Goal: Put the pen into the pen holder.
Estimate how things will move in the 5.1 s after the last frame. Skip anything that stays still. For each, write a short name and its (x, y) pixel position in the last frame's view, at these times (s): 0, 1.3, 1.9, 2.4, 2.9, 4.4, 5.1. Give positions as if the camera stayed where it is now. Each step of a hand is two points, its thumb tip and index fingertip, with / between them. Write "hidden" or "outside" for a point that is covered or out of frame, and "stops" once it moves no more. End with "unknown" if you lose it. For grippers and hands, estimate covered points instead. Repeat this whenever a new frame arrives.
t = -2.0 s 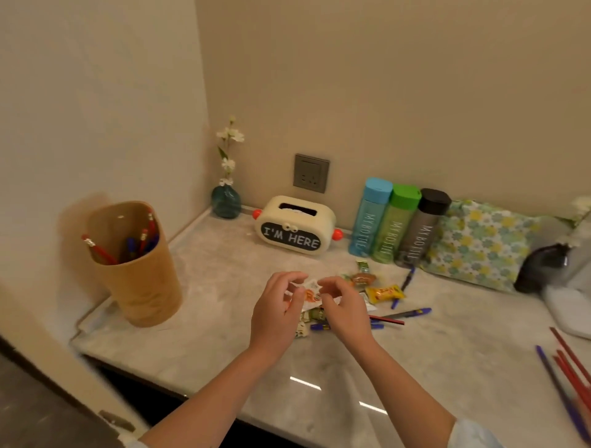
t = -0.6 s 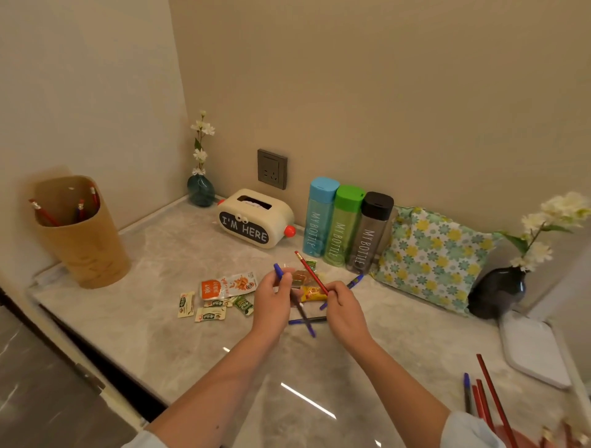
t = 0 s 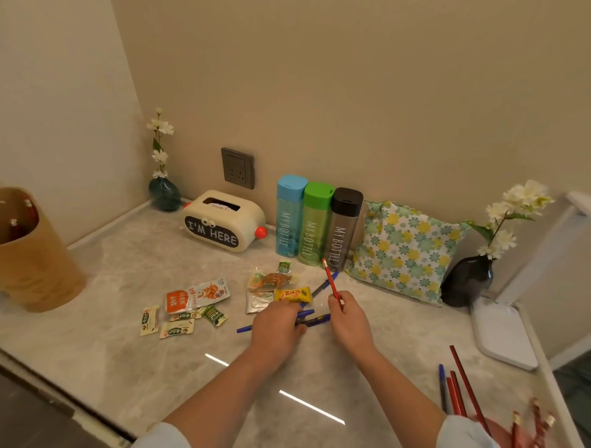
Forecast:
bamboo pen holder: (28, 251) (28, 251) (28, 251) (28, 251) (28, 251) (103, 241) (158, 232)
blue pen: (275, 321) (320, 316) (221, 236) outside outside hidden hidden
blue pen: (312, 322) (341, 340) (237, 260) (29, 161) outside hidden hidden
blue pen: (320, 288) (324, 293) (233, 238) (21, 152) outside hidden hidden
red pencil: (334, 286) (341, 312) (236, 254) outside outside hidden hidden
left hand: (307, 318)/(303, 309) (324, 294)/(322, 299) (226, 235)/(234, 232) outside/(6, 155) outside (63, 226)/(59, 216) (123, 212)/(120, 201)
right hand: (333, 295)/(328, 302) (325, 313)/(338, 326) (237, 243)/(228, 243) (23, 166)/(22, 169) outside (100, 205)/(106, 206) (184, 210)/(189, 201)

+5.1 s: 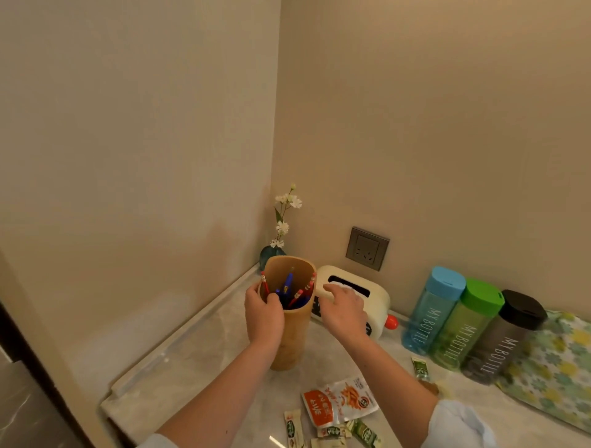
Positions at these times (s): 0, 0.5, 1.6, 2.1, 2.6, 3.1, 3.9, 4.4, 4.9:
bamboo pen holder: (290, 314) (287, 304) (324, 316) (377, 331) (386, 310) (393, 305) stops
cream "I'M HERE" tissue box: (356, 297) (344, 296) (308, 286) stops
left hand: (269, 295)/(262, 280) (259, 285)/(260, 270) (302, 290)/(299, 277) (395, 325)/(361, 285) (405, 317)/(375, 270) (413, 311)/(382, 267) (408, 309)/(378, 258) (414, 338)/(420, 319) outside
right hand: (325, 295)/(323, 283) (335, 309)/(342, 287) (338, 272)/(334, 274) (402, 274)/(394, 268) (411, 255)/(404, 253) (417, 254)/(410, 252) (417, 253)/(414, 245) (461, 354)/(450, 337) outside

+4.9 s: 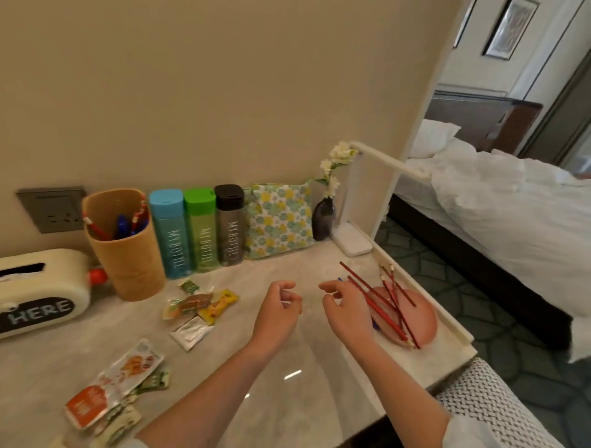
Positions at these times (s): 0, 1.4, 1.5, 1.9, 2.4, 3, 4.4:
small pink dish: (404, 316) (273, 339) (263, 332) stops
bunch of red pencils: (397, 297) (280, 304) (269, 314) (258, 304) (253, 278) (120, 192) (129, 224)
bunch of red pencils: (376, 305) (269, 320) (259, 322) (253, 325) (265, 321) (236, 309) (236, 309)
left hand: (295, 299)/(295, 284) (260, 317)/(245, 292) (251, 319)/(240, 292) (246, 316)/(238, 291) (240, 271)/(248, 292) (114, 174)/(115, 171) (227, 306)/(223, 296)
right hand: (325, 297)/(317, 283) (275, 313)/(272, 288) (264, 320)/(259, 298) (259, 317)/(258, 309) (257, 287)/(247, 283) (115, 191)/(121, 212) (238, 297)/(243, 295)

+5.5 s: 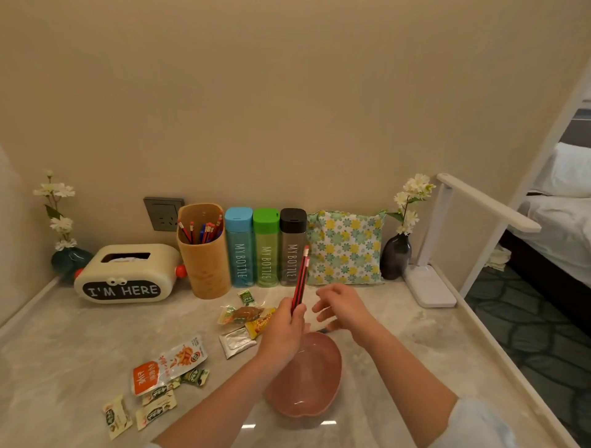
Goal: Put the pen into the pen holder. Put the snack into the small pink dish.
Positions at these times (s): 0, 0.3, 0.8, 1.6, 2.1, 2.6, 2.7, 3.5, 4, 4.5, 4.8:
blue pen: (323, 331) (326, 330) (325, 306) (189, 191) (187, 173) hidden hidden hidden hidden hidden hidden
bunch of red pencils: (299, 288) (302, 321) (302, 319) (189, 203) (190, 185) (201, 227) (204, 222) stops
orange and white snack packet: (169, 366) (169, 366) (169, 366) (169, 366) (169, 366) (169, 366) (169, 366) (169, 366) (187, 356) (260, 333) (293, 363)
brown snack in clear wrapper: (242, 314) (242, 314) (242, 314) (242, 314) (242, 314) (242, 314) (242, 314) (242, 314) (231, 313) (282, 282) (309, 311)
left hand: (303, 304)/(306, 311) (302, 325)/(312, 328) (301, 319)/(311, 321) (201, 212)/(208, 216) (200, 186)/(195, 198) (198, 204)/(191, 187) (192, 203)/(182, 183) (199, 343)/(188, 321) (197, 338)/(194, 333) (256, 307)/(257, 297) (284, 341)/(284, 318)
right hand: (321, 295)/(315, 296) (329, 332)/(321, 324) (327, 308)/(324, 307) (201, 205)/(192, 201) (198, 184)/(193, 179) (201, 202)/(204, 188) (202, 201)/(205, 186) (223, 324)/(223, 302) (238, 319)/(230, 307) (284, 290)/(282, 275) (307, 315)/(305, 299)

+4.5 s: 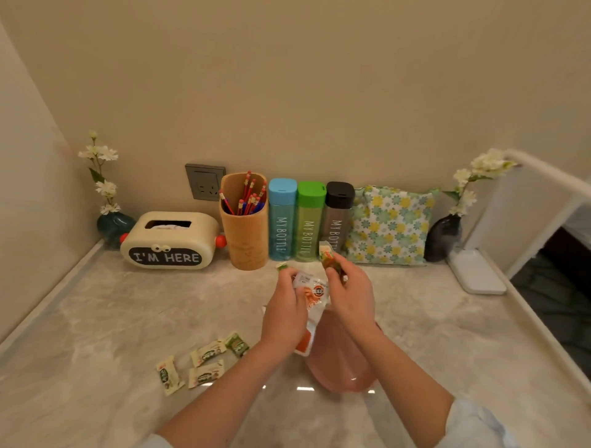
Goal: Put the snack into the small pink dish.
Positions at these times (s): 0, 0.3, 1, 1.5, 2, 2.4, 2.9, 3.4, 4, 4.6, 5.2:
orange and white snack packet: (309, 309) (340, 340) (342, 371) stops
brown snack in clear wrapper: (330, 260) (357, 290) (334, 334) (342, 331) (351, 328) stops
yellow snack bar: (306, 296) (306, 296) (306, 296) (295, 307) (306, 283) (345, 333) (350, 356) (352, 359) (355, 364) stops
silver snack packet: (275, 314) (275, 314) (275, 314) (283, 312) (284, 317) (291, 324) (320, 358) stops
bunch of cream-wrapped candies: (196, 368) (196, 368) (196, 368) (196, 368) (196, 368) (196, 368) (196, 368) (196, 368) (196, 368) (182, 366) (189, 362)
left hand: (302, 282)/(304, 273) (328, 317)/(328, 295) (310, 325)/(306, 299) (278, 318)/(281, 289) (280, 313)/(279, 290) (285, 322)/(291, 307) (320, 351)/(320, 333) (284, 355)/(290, 320) (216, 369)/(212, 340) (223, 356)/(207, 334) (230, 366)/(210, 344)
right hand: (330, 268)/(327, 251) (353, 294)/(350, 277) (330, 330)/(323, 322) (302, 308)/(294, 285) (305, 288)/(303, 279) (340, 336)/(337, 317) (348, 361)/(350, 355) (330, 331)/(320, 318) (230, 345)/(222, 321) (235, 346)/(227, 337) (239, 343)/(230, 337)

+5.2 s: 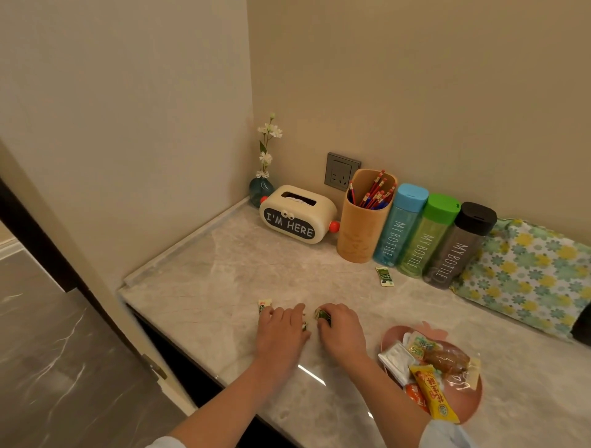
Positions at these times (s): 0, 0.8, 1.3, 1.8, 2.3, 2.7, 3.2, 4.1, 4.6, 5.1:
small pink dish: (431, 373) (431, 373) (431, 373) (431, 373) (431, 373) (431, 373) (431, 373) (431, 373) (431, 377) (515, 399)
small green candy: (323, 315) (325, 315) (371, 296) (443, 351) (416, 360) stops
small green candy: (384, 276) (384, 276) (384, 276) (384, 276) (384, 276) (384, 276) (384, 282) (415, 341) stops
bunch of cream-wrapped candies: (279, 312) (295, 314) (326, 301) (419, 329) (408, 369) stops
left hand: (310, 330)/(300, 305) (297, 314)/(292, 307) (334, 299)/(332, 295) (435, 330)/(435, 322) (425, 317)/(429, 303) (380, 274)/(384, 259) (366, 284)/(379, 262) (398, 340)/(422, 335) (404, 361)/(388, 326) (476, 373)/(461, 342)
right hand: (323, 316)/(317, 309) (323, 317)/(317, 314) (367, 295)/(362, 289) (442, 340)/(440, 338) (445, 329)/(441, 318) (391, 275)/(396, 270) (385, 279)/(386, 276) (428, 352)/(433, 349) (455, 379)/(486, 377) (551, 414)/(542, 402)

